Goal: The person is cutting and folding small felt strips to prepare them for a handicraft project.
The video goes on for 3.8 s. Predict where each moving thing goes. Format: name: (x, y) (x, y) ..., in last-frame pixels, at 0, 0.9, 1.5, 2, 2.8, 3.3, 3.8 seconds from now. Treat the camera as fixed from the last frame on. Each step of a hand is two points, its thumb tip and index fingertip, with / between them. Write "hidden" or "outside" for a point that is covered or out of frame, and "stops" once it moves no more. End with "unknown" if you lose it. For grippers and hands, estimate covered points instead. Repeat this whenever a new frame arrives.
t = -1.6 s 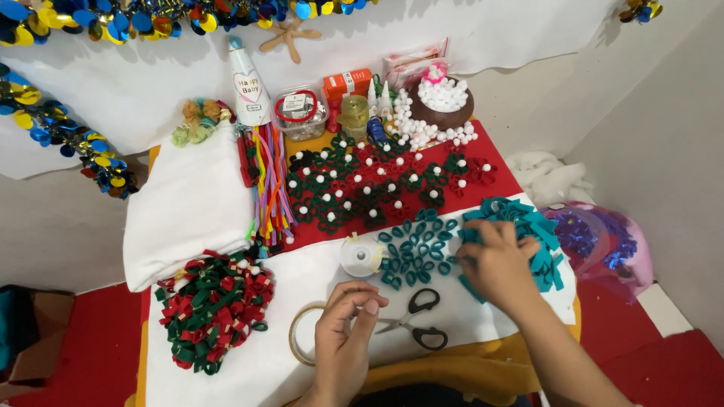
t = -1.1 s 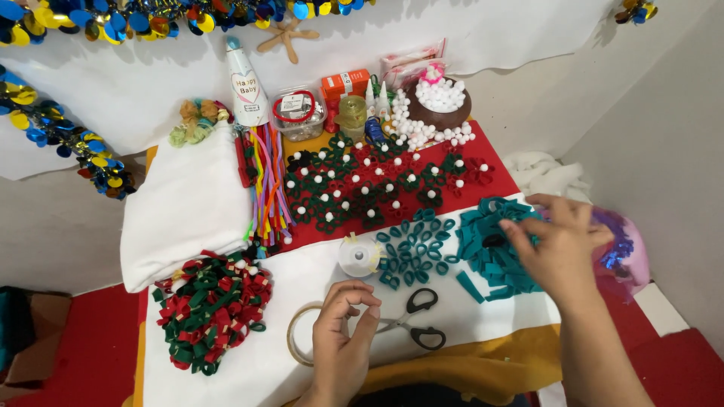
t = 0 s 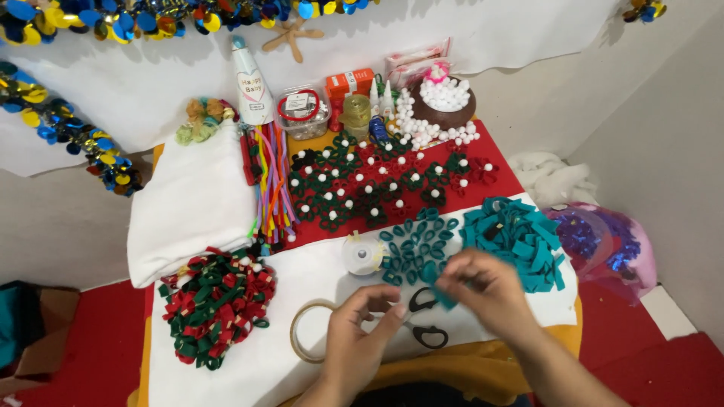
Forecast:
teal felt strip: (438, 286) (400, 311) (405, 311) (402, 312) (390, 305) stops
left hand: (401, 306)/(397, 295) (391, 312)/(396, 306) (402, 320)/(402, 312) (404, 320)/(403, 313) (388, 309)/(388, 306) stops
right hand: (442, 282)/(449, 280) (407, 316)/(411, 313) (408, 319)/(410, 319) (410, 312)/(408, 313) (406, 238)/(405, 238) (386, 244)/(390, 247) (392, 272)/(389, 272)

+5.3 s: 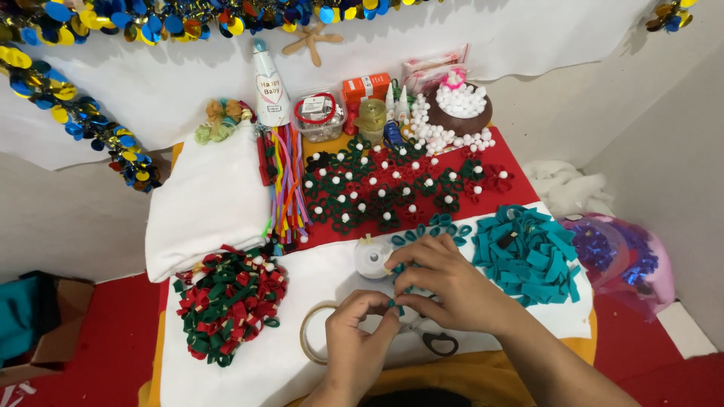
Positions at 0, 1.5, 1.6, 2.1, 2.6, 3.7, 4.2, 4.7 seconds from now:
right hand: (395, 298)/(401, 298) (403, 306)/(411, 308) (403, 303)/(409, 305) (406, 247)/(410, 249) (399, 247)/(401, 245) (397, 293)/(399, 296) (407, 284)/(407, 278) (402, 300)/(402, 296)

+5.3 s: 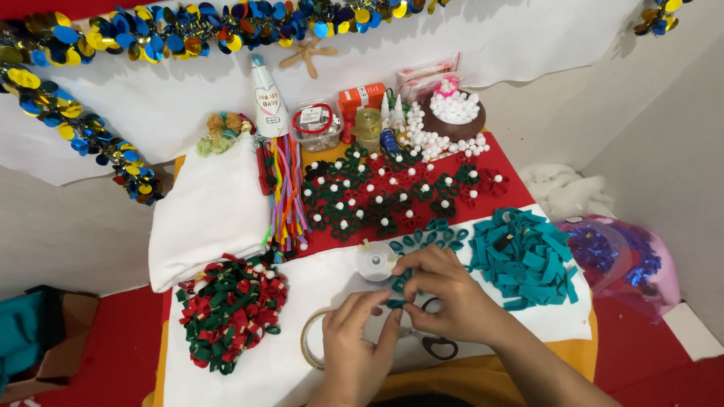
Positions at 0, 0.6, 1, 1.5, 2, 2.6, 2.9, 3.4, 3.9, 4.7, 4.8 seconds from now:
teal felt strip: (395, 303) (393, 294) (391, 303) (403, 295) (431, 265) (459, 235) stops
left hand: (396, 311)/(393, 294) (390, 303)/(394, 285) (382, 296)/(391, 288) (390, 300)/(398, 289) (380, 295)/(396, 295) (378, 297)/(396, 298) (378, 297)/(396, 308) (388, 311)/(397, 309) stops
right hand: (405, 304)/(413, 304) (402, 300)/(411, 300) (398, 315)/(405, 304) (406, 306)/(408, 307) (464, 242)/(464, 239) (459, 245)/(454, 242) (508, 218)/(518, 223) (547, 214)/(540, 213) (548, 203)/(542, 204) (554, 257)/(544, 248) (551, 256)/(542, 248)

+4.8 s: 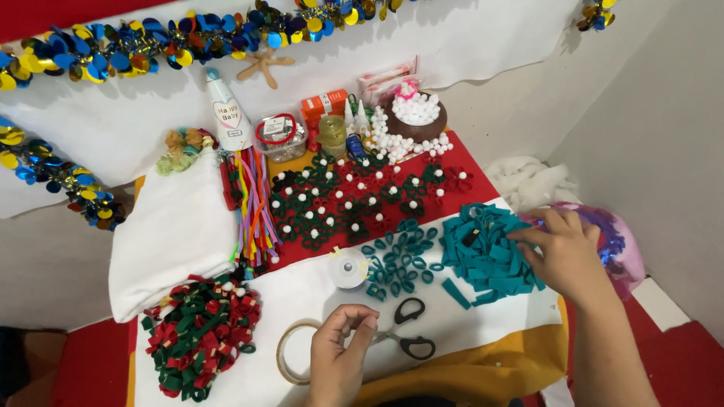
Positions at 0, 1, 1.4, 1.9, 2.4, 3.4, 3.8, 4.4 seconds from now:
teal felt strip: hidden (521, 229) (524, 230) (523, 228) (515, 223) (520, 224) (402, 312) (387, 324)
left hand: (370, 318)/(375, 318) (372, 317)/(376, 318) (372, 317)/(378, 317) (373, 317)/(379, 319) (373, 318)/(379, 320) (377, 316)/(382, 317) (392, 321)/(399, 316) (387, 328)/(392, 323)
right hand: (520, 249)/(511, 242) (521, 229)/(521, 229) (531, 232)/(531, 233) (531, 224)/(542, 235) (532, 229)/(539, 233) (527, 232)/(527, 235) (416, 318)/(421, 321) (395, 330)/(402, 330)

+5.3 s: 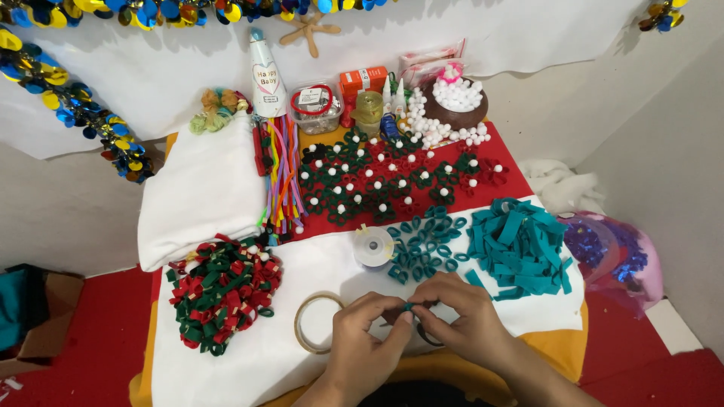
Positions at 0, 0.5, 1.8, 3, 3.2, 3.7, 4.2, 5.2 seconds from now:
teal felt strip: (407, 306) (407, 301) (373, 286) (340, 268) (343, 270) (339, 269) (326, 273) (332, 289)
left hand: (406, 314)/(410, 309) (409, 306)/(408, 305) (371, 287)/(370, 287) (338, 271)/(336, 272) (340, 272)/(337, 273) (337, 272)/(334, 273) (324, 276)/(323, 276) (331, 292)/(330, 290)
right hand: (412, 311)/(410, 304) (412, 304)/(410, 302) (413, 247)/(420, 248) (400, 240)/(402, 235) (382, 229)/(380, 225) (361, 234)/(361, 236) (361, 308)/(357, 300) (362, 307)/(368, 311)

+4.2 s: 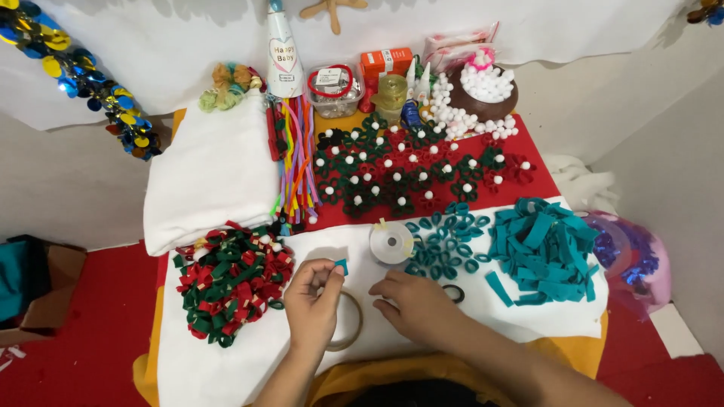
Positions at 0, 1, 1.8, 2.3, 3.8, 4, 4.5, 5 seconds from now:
teal felt strip: (340, 267) (346, 283) (348, 284) (333, 271) (366, 295) (366, 294) stops
black-handled scissors: (447, 297) (447, 297) (440, 340) (471, 340) (446, 378) (447, 376) (448, 369) (446, 361)
roll of yellowish masking tape: (337, 320) (339, 320) (345, 325) (343, 320) (374, 342) stops
left hand: (339, 270)/(338, 269) (344, 286)/(343, 284) (346, 290)/(345, 287) (333, 278)/(330, 276) (364, 292)/(365, 302) stops
right hand: (375, 304)/(371, 294) (376, 303)/(383, 307) (451, 332)/(448, 297) (460, 337)/(462, 309) (418, 355)/(430, 358) (416, 355)/(436, 356) stops

